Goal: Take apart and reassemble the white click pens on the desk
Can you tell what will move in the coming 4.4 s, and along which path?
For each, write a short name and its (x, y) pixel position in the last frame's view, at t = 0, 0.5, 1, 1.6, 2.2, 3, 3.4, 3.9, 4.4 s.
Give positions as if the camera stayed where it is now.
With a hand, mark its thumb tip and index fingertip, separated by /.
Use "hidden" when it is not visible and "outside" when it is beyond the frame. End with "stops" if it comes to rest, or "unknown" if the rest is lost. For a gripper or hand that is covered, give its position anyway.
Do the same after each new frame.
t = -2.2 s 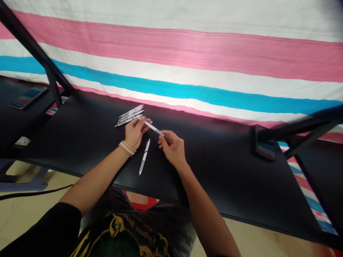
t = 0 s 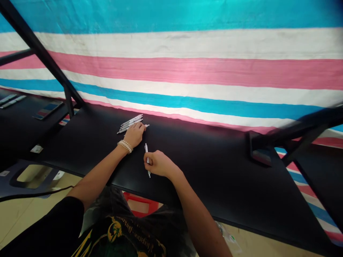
white click pen: (148, 161) (152, 149) (152, 135) stops
right hand: (148, 165)/(147, 165) (151, 153)/(150, 152) (159, 137)/(158, 137) (159, 138)/(157, 136) (158, 138)/(157, 136) (158, 141)/(157, 136) (159, 139)/(155, 135) (159, 140)/(155, 135) (159, 139)/(162, 132)

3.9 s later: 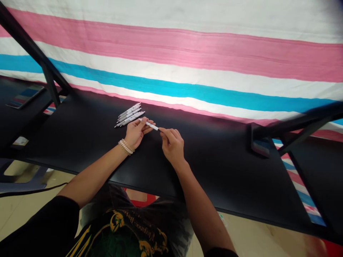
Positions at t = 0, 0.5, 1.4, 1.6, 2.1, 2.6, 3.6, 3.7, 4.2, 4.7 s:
white click pen: (132, 119) (132, 119) (132, 119) (132, 119) hidden hidden hidden hidden hidden (150, 150)
white click pen: (156, 128) (155, 128) (153, 128) (151, 130) (129, 130) (121, 123) (137, 122) (136, 121) (148, 141) (153, 154)
bunch of white click pens: (129, 113) (129, 113) (129, 113) (129, 113) (129, 113) (129, 113) (130, 114) (131, 115) (141, 136) (144, 148)
left hand: (147, 117)/(148, 119) (148, 117)/(148, 120) (146, 116)/(147, 119) (144, 114)/(146, 118) (124, 107)/(129, 111) (108, 103)/(118, 106) (139, 123)/(145, 114) (138, 121)/(135, 106) (149, 140)/(137, 127) (153, 166)/(142, 140)
right hand: (162, 134)/(158, 128) (162, 133)/(165, 125) (162, 133)/(160, 130) (157, 135)/(155, 132) (158, 133)/(157, 135) (157, 135)/(156, 136) (158, 136)/(156, 135) (157, 136)/(156, 135) (155, 139)/(154, 135) (154, 143)/(152, 142)

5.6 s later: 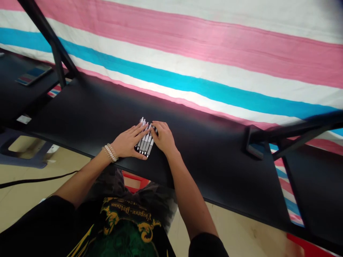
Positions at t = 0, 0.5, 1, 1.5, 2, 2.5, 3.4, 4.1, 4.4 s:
left hand: (146, 158)/(151, 129) (145, 159)/(152, 134) (145, 159)/(151, 136) (146, 159)/(151, 136) (146, 159)/(151, 138) (146, 158)/(151, 140) (145, 159)/(150, 144) (146, 158)/(150, 143) (146, 159)/(152, 138)

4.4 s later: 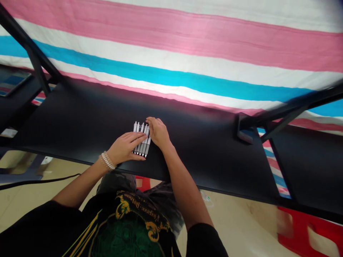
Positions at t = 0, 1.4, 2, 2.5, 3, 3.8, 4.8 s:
white click pen: (148, 142) (149, 142) (149, 142) (149, 141) (159, 142) (145, 109) (148, 109)
left hand: (145, 159)/(148, 137) (131, 137)/(135, 131) (131, 139)/(133, 133) (143, 108)/(141, 106) (143, 109)/(142, 108) (138, 99)/(141, 101) (139, 100)/(139, 103)
right hand: (149, 122)/(145, 119) (156, 121)/(153, 124) (157, 121)/(155, 123) (149, 145)/(151, 141) (156, 146)/(155, 148) (153, 113)/(150, 114) (155, 114)/(153, 111)

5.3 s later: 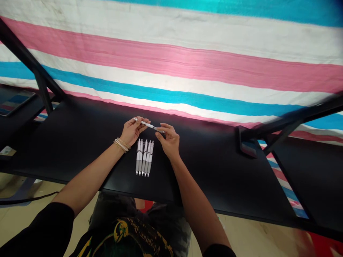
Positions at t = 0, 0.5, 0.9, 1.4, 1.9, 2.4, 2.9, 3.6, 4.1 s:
white click pen: (151, 126) (151, 128) (144, 121) (150, 127) (148, 127) (147, 127) (126, 127) (121, 125) (123, 119)
left hand: (142, 117)/(143, 119) (143, 119)/(144, 120) (134, 114)/(136, 115) (142, 118)/(143, 119) (141, 117)/(142, 119) (142, 117)/(142, 119) (114, 110)/(117, 116) (108, 108)/(114, 111) (114, 103)/(117, 112)
right hand: (157, 130)/(157, 126) (155, 133)/(152, 125) (164, 130)/(157, 124) (159, 132)/(159, 125) (160, 132)/(162, 126) (157, 134)/(158, 129) (156, 134)/(157, 129) (157, 134)/(158, 130) (149, 158)/(151, 158)

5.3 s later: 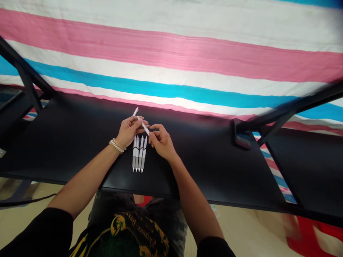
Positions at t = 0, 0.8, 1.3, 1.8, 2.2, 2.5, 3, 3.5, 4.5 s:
white click pen: (147, 131) (148, 125) (147, 125) (132, 115) (145, 125) (148, 126) (148, 127) (146, 125) (122, 127)
left hand: (143, 120)/(144, 119) (138, 115)/(137, 116) (137, 115)/(137, 116) (127, 111)/(128, 112) (136, 114)/(137, 115) (137, 115)/(137, 115) (140, 116)/(140, 117) (137, 114)/(137, 115) (112, 108)/(116, 112)
right hand: (149, 134)/(149, 131) (153, 129)/(153, 127) (151, 130)/(152, 126) (159, 127)/(154, 124) (152, 130)/(148, 127) (154, 130)/(149, 127) (155, 131)/(156, 121) (155, 129)/(159, 123) (153, 130)/(154, 127)

